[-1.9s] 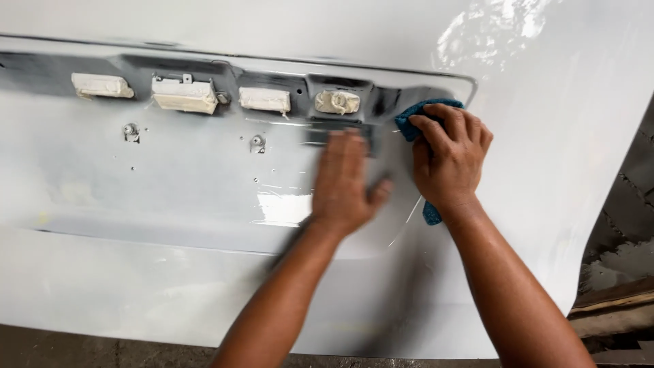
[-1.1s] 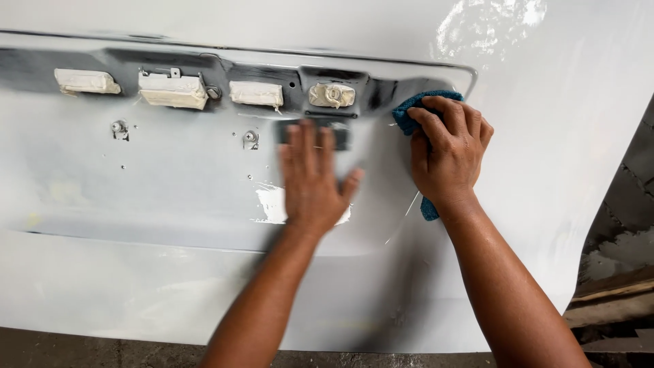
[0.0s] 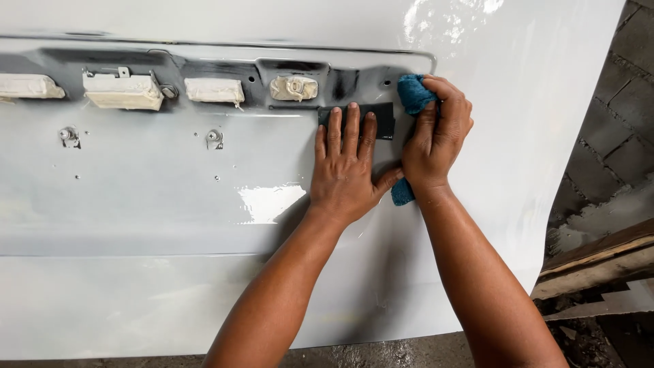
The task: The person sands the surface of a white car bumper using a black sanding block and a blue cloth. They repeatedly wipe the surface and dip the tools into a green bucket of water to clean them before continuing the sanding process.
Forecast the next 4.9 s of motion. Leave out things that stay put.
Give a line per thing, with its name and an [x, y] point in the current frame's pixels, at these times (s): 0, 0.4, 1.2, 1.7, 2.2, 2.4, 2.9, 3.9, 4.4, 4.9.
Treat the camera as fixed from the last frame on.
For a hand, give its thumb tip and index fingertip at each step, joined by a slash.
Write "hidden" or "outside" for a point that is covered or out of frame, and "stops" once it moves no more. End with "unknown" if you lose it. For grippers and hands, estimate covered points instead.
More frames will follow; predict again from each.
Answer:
black sanding block: [357, 121] [368, 157] [359, 160] [357, 131] [348, 135] [322, 201] [232, 190] [219, 191] [235, 168] [247, 162]
blue cloth: [414, 107] [422, 107] [421, 108] [416, 110] [407, 110] [401, 107] [322, 172] [290, 199] [286, 214] [297, 227]
left hand: [397, 176]/[359, 120] [388, 215]/[370, 153] [373, 222]/[358, 159] [385, 196]/[358, 127] [389, 194]/[351, 130] [351, 252]/[321, 188] [279, 231]/[236, 186] [261, 229]/[221, 184] [255, 211]/[226, 169] [271, 229]/[251, 196]
right hand: [432, 98]/[424, 82] [440, 100]/[432, 84] [441, 103]/[433, 85] [432, 103]/[424, 88] [420, 105]/[412, 89] [409, 107]/[401, 89] [327, 188]/[308, 150] [297, 191]/[283, 177] [270, 193]/[279, 179] [256, 193]/[240, 162]

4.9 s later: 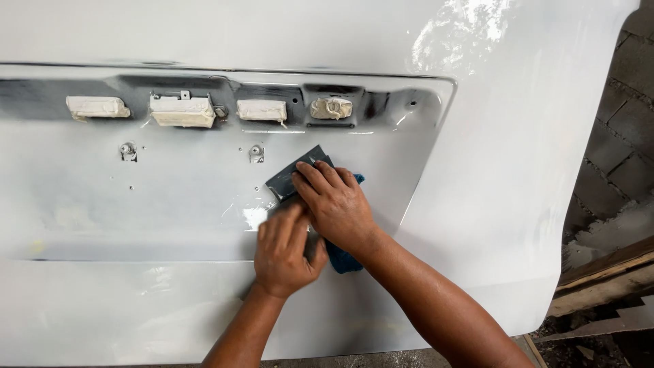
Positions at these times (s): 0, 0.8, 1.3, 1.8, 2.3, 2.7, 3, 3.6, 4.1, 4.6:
black sanding block: [299, 174] [320, 136] [396, 103] [406, 85] [384, 92] [332, 94] [404, 95] [385, 98] [404, 108] [405, 106]
blue cloth: [345, 233] [349, 207] [298, 167] [297, 169] [317, 164] stops
left hand: [320, 235]/[303, 204] [356, 224]/[337, 188] [298, 181]/[298, 157] [292, 182]/[291, 156] [314, 177]/[312, 149] stops
right hand: [306, 202]/[294, 174] [323, 149]/[322, 133] [401, 113]/[400, 99] [397, 101]/[394, 82] [385, 107]/[379, 87] [342, 107]/[334, 90] [402, 113]/[399, 93] [401, 111]/[398, 90] [424, 124]/[416, 105] [422, 122]/[416, 103]

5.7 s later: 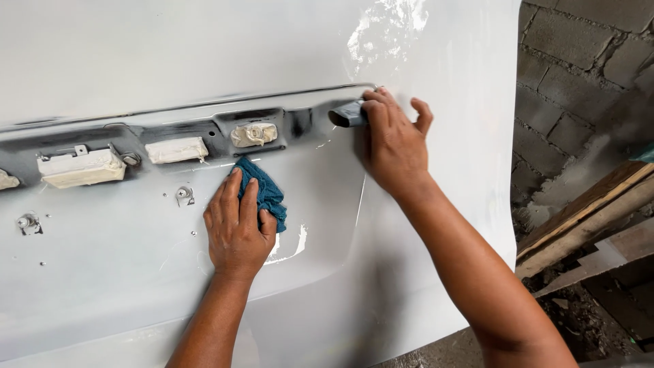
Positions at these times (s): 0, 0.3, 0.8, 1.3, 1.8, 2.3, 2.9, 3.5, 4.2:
black sanding block: [355, 112] [347, 111] [360, 108] [350, 130] [367, 143] [373, 131] [377, 126] [373, 147] [353, 166]
blue cloth: [262, 192] [264, 193] [264, 192] [263, 194] [261, 194] [261, 195] [260, 196] [296, 201] [328, 206]
right hand: [366, 126]/[363, 111] [362, 126]/[353, 112] [363, 126]/[363, 110] [359, 143]/[359, 129] [376, 148]/[372, 135] [394, 127]/[378, 123] [391, 131]/[375, 115] [386, 145]/[371, 134] [369, 154]/[356, 146]

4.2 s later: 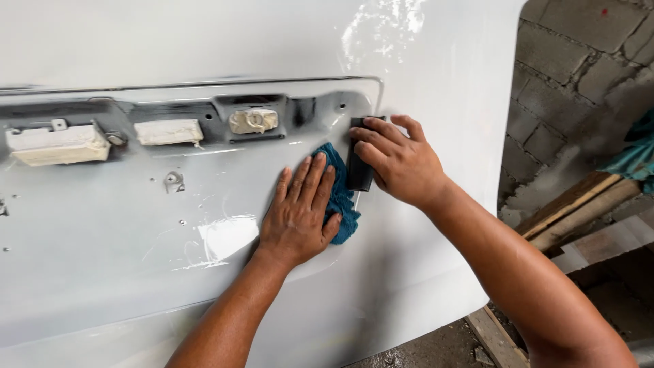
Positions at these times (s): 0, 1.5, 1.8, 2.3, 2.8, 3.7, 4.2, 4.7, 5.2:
black sanding block: [362, 155] [343, 163] [345, 159] [342, 158] [357, 142] [407, 122] [442, 107] [415, 120] [353, 162]
blue cloth: [333, 194] [331, 201] [331, 200] [329, 201] [329, 196] [326, 185] [396, 142] [373, 148] [315, 205]
left hand: [338, 212]/[328, 165] [332, 214]/[319, 173] [332, 214]/[319, 172] [330, 213]/[319, 170] [331, 213]/[321, 171] [321, 187]/[324, 160] [402, 181]/[402, 138] [382, 180]/[370, 129] [332, 238]/[314, 189]
right hand: [378, 145]/[366, 136] [357, 162]/[347, 147] [361, 161]/[350, 143] [354, 161]/[351, 144] [370, 147]/[363, 131] [392, 136]/[387, 125] [437, 110]/[436, 99] [413, 124]/[413, 103] [369, 167]/[356, 136]

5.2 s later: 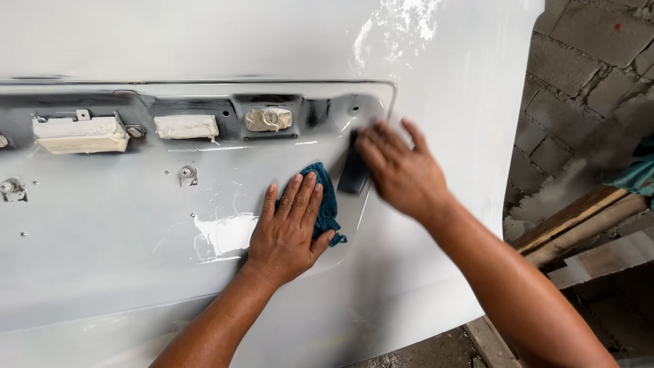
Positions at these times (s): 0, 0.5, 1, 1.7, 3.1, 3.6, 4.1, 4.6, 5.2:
black sanding block: [358, 162] [356, 160] [340, 184] [337, 216] [304, 201] [330, 145] [298, 188] [315, 131] [314, 126]
blue cloth: [319, 201] [295, 194] [296, 191] [298, 190] [245, 185] [240, 187] stops
left hand: [333, 234]/[318, 186] [308, 222]/[289, 178] [305, 219]/[288, 174] [305, 217]/[289, 173] [255, 215]/[234, 175] stops
right hand: [372, 168]/[361, 137] [367, 176]/[354, 147] [353, 202]/[348, 161] [351, 235]/[334, 208] [312, 227]/[296, 196] [320, 189]/[313, 152] [302, 208]/[297, 169] [321, 160]/[305, 125] [317, 160]/[303, 119]

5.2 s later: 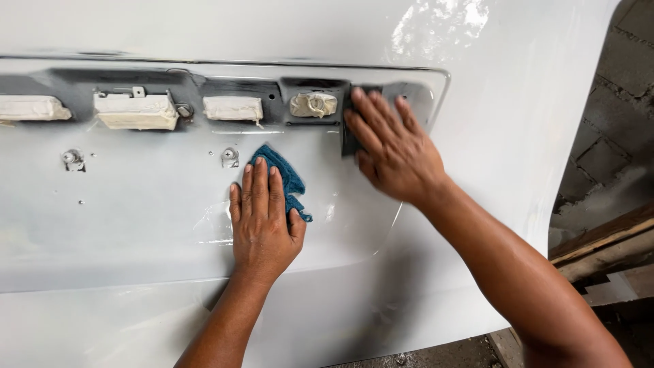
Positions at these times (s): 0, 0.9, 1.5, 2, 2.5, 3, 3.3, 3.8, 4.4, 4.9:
black sanding block: [361, 122] [387, 104] [355, 106] [411, 104] [362, 125] [369, 111] [369, 117] [363, 135] [376, 125] [380, 127]
right hand: [361, 157]/[350, 113] [370, 129]/[378, 76] [335, 122]/[345, 75] [390, 113]/[401, 73] [324, 158]/[347, 103] [343, 146]/[352, 99] [339, 142]/[350, 98] [348, 163]/[351, 119] [366, 155]/[359, 108] [345, 151]/[382, 102]

